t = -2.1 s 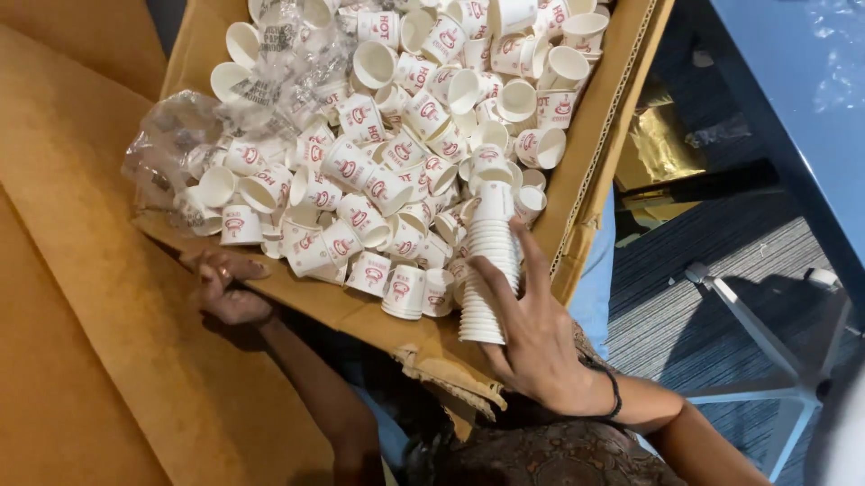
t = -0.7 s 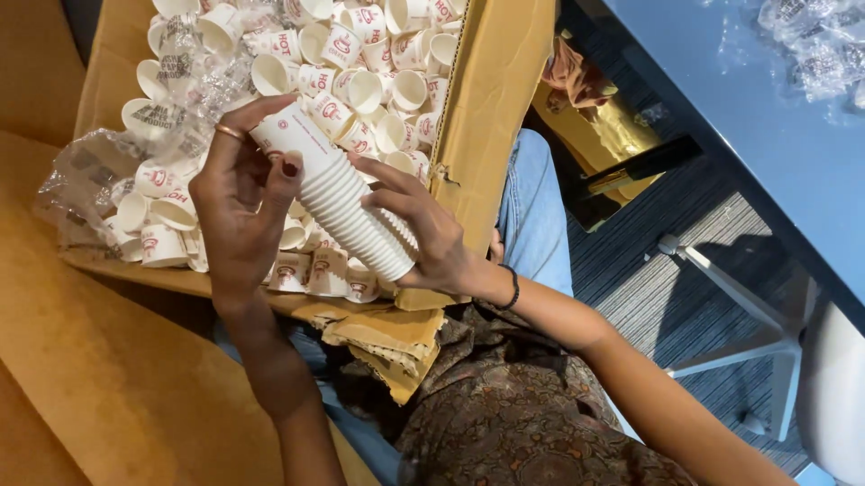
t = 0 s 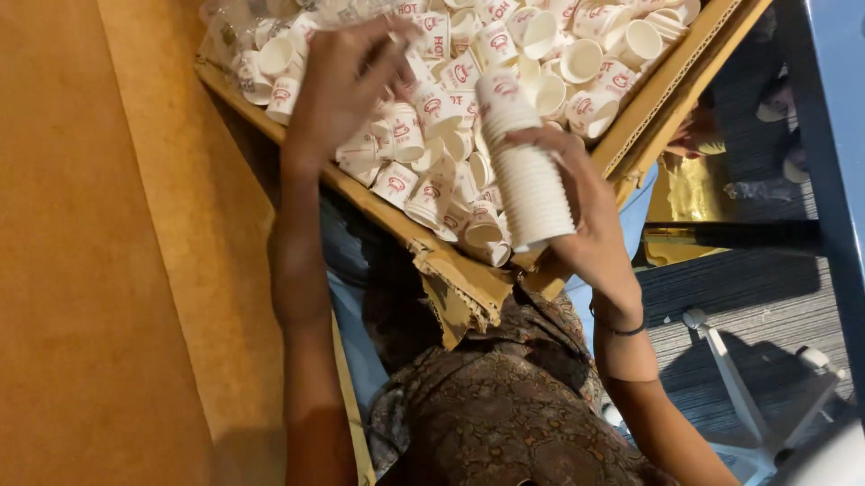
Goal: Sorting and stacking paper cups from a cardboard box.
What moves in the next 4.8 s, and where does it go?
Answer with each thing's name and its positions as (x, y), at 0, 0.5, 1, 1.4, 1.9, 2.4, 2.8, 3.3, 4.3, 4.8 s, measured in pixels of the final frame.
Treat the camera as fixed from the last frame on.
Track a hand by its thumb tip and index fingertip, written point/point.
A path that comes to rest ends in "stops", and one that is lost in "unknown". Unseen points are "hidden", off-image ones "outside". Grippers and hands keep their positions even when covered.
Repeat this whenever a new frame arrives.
tall stack of paper cups: (522, 162) (539, 129) (516, 164) (500, 223) (490, 258) (486, 266) (473, 290) (517, 271) (604, 287) (551, 314)
clear printed plastic sleeve: (241, 27) (314, 42) (395, 58) (467, 73) (488, 94) (477, 114) (496, 127) (470, 130) (478, 100) (494, 124)
right hand: (502, 229)/(505, 154) (523, 176)/(536, 128) (508, 213)/(523, 155) (494, 259)/(500, 214) (482, 304)/(482, 255) (474, 316)/(470, 262) (490, 351)/(446, 299) (495, 356)/(494, 280) (583, 302)/(621, 276) (541, 335)/(554, 311)

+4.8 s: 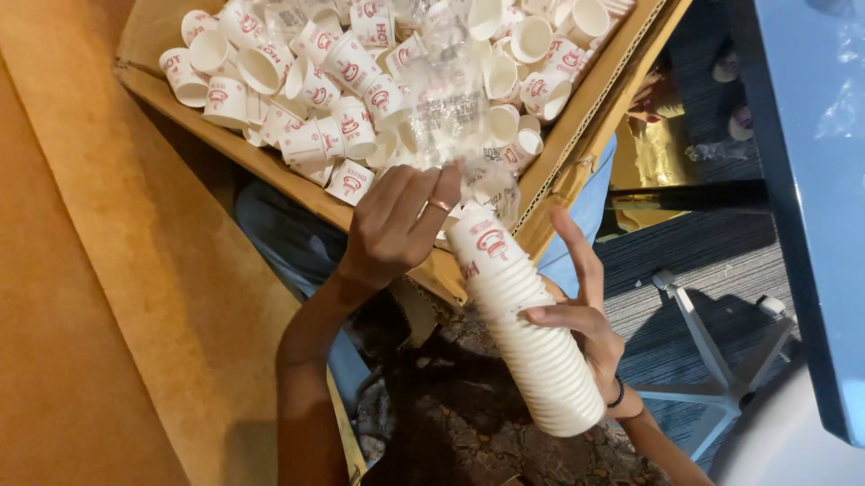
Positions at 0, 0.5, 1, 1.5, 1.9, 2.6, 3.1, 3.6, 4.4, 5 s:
tall stack of paper cups: (524, 321) (525, 303) (508, 298) (504, 297) (494, 266) (439, 260) (469, 214) (475, 211) (470, 206) (527, 202)
clear printed plastic sleeve: (457, 121) (442, 118) (403, 134) (409, 141) (397, 126) (385, 134) (446, 86) (462, 96) (475, 94) (522, 121)
left hand: (441, 190)/(451, 164) (455, 190)/(449, 179) (449, 224)/(463, 202) (453, 243)/(468, 221) (456, 249)/(470, 232) (421, 205)/(441, 200) (495, 286)/(428, 182) (502, 270)/(458, 200) (493, 248)/(446, 182) (503, 276)/(496, 250)
right hand: (516, 343)/(527, 318) (514, 327)/(533, 289) (519, 353)/(533, 269) (498, 350)/(526, 251) (498, 311)/(529, 251) (461, 296)/(491, 276) (464, 273)/(477, 229) (509, 306)/(518, 213) (496, 260)/(501, 192) (499, 279)/(539, 202)

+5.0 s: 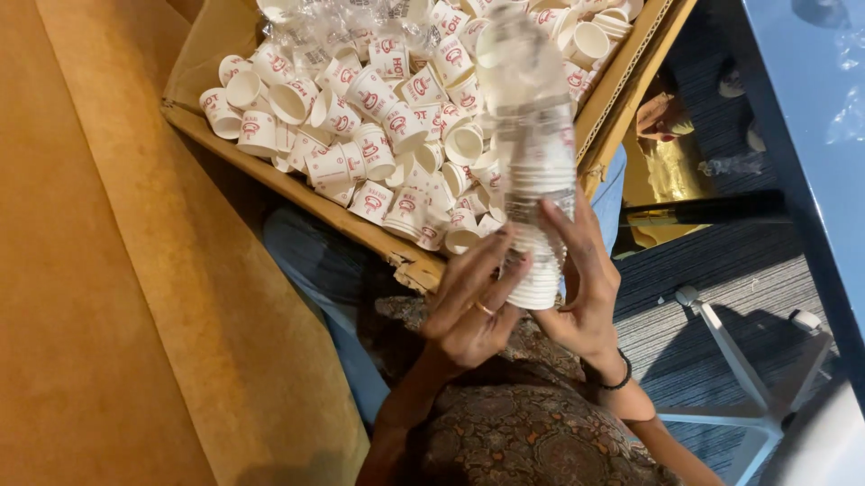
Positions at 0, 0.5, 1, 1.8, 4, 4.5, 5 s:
tall stack of paper cups: (539, 209) (554, 207) (542, 193) (444, 194) hidden outside outside
clear printed plastic sleeve: (530, 135) (561, 150) (541, 159) (448, 200) hidden outside outside
crumpled clear plastic wrappers: (338, 24) (338, 24) (338, 24) (338, 24) (338, 24) (338, 24) outside
left hand: (520, 282)/(512, 256) (535, 283)/(509, 247) (531, 297)/(502, 245) (503, 303)/(505, 295) outside (768, 476)/outside (520, 342)/(550, 318)
right hand: (516, 285)/(550, 209) (516, 277)/(572, 209) (527, 255)/(544, 205) (484, 231)/(486, 170) outside (672, 54)/(673, 47) outside

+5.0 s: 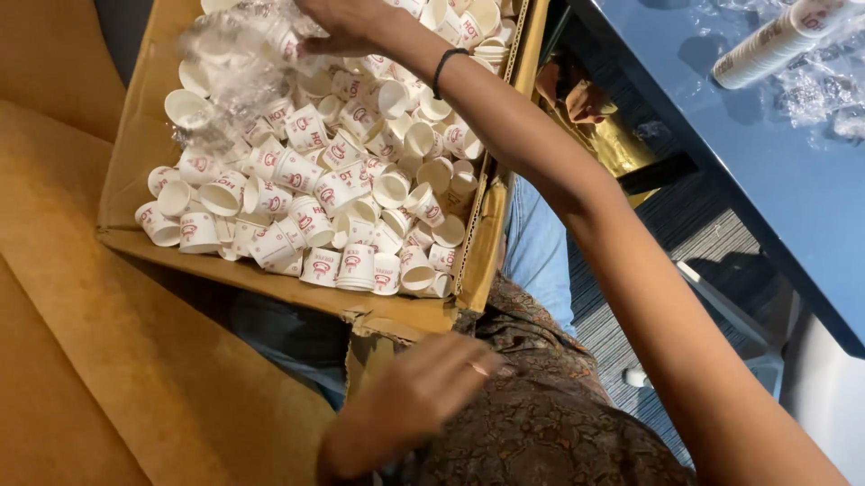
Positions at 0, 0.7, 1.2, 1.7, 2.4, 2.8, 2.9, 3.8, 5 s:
crumpled clear plastic wrappers: (241, 74) (270, 81) (295, 124) (304, 123) (324, 122) stops
short stack of paper cups: hidden hidden hidden hidden (312, 209) (301, 213) (303, 215) (327, 221) (294, 213)
left hand: (462, 376)/(482, 344) (257, 127)/(223, 116) (303, 157)/(284, 148) unknown
right hand: (302, 63)/(307, 33) (322, 124)/(342, 74) (361, 159)/(361, 131) (341, 166)/(334, 138) (416, 197)/(369, 202) (358, 205)/(313, 148) (356, 213)/(307, 152) (426, 227)/(390, 175) (344, 192)/(337, 181)

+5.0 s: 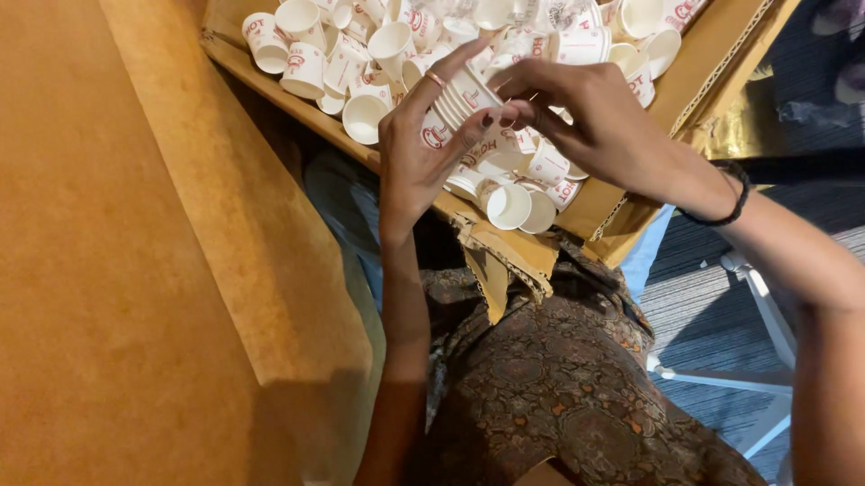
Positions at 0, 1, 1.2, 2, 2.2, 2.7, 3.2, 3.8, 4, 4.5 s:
short stack of paper cups: (453, 111) (472, 146) (471, 148) (468, 141) (473, 142) (482, 137) (467, 134) (489, 162) (488, 165) (490, 147)
nested white paper cups: (581, 47) (581, 47) (581, 47) (581, 47) (581, 47) (582, 56) (522, 85) hidden hidden hidden
left hand: (495, 119)/(459, 41) (510, 166)/(511, 102) (519, 177)/(509, 95) (512, 172)/(498, 82) (518, 167)/(498, 74) (519, 148)/(497, 110) (514, 147)/(483, 67) (513, 168)/(513, 112) (515, 159)/(515, 131) (513, 141)/(497, 107)
right hand: (515, 108)/(507, 93) (565, 166)/(520, 108) (544, 184)/(519, 135) (531, 159)/(515, 76) (533, 167)/(508, 110) (600, 31)/(619, 7) (544, 101)/(555, 44) (530, 161)/(520, 112) (571, 95)/(584, 40) (573, 98)/(570, 84)

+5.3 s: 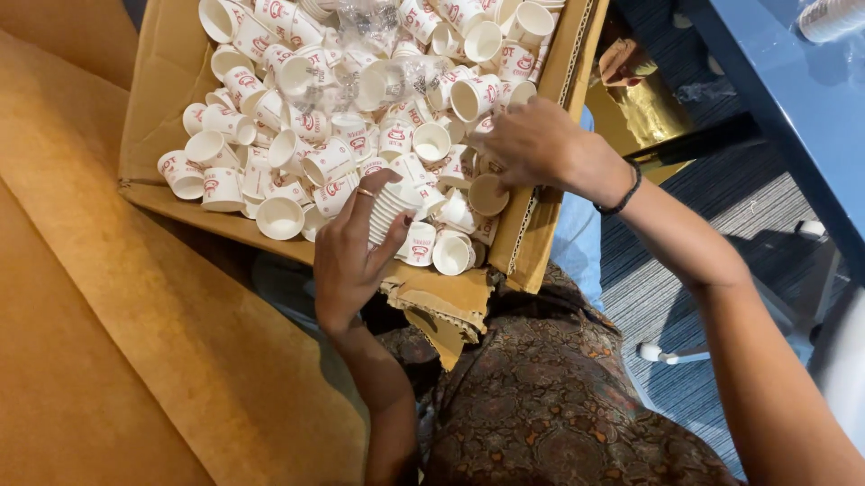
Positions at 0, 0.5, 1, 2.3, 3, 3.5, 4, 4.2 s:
short stack of paper cups: (389, 211) (385, 211) (404, 223) (394, 218) (384, 213) (403, 221) (406, 205) (387, 195)
white paper cup with red print: hidden hidden hidden (404, 165) (411, 131) hidden hidden hidden
nested white paper cups: hidden hidden hidden hidden hidden (462, 111) (469, 98) (424, 92)
left hand: (409, 210)/(389, 172) (404, 206)/(383, 170) (430, 238)/(381, 155) (415, 219)/(384, 171) (403, 218)/(363, 171) (430, 233)/(417, 171) (424, 214)/(405, 164) (404, 203)/(378, 150)
right hand: (481, 190)/(482, 142) (476, 184)/(485, 181) (424, 188)/(396, 150) (425, 196)/(394, 136) (424, 167)/(416, 154) (455, 207)/(441, 204) (507, 113)/(494, 98) (455, 119)/(449, 105)

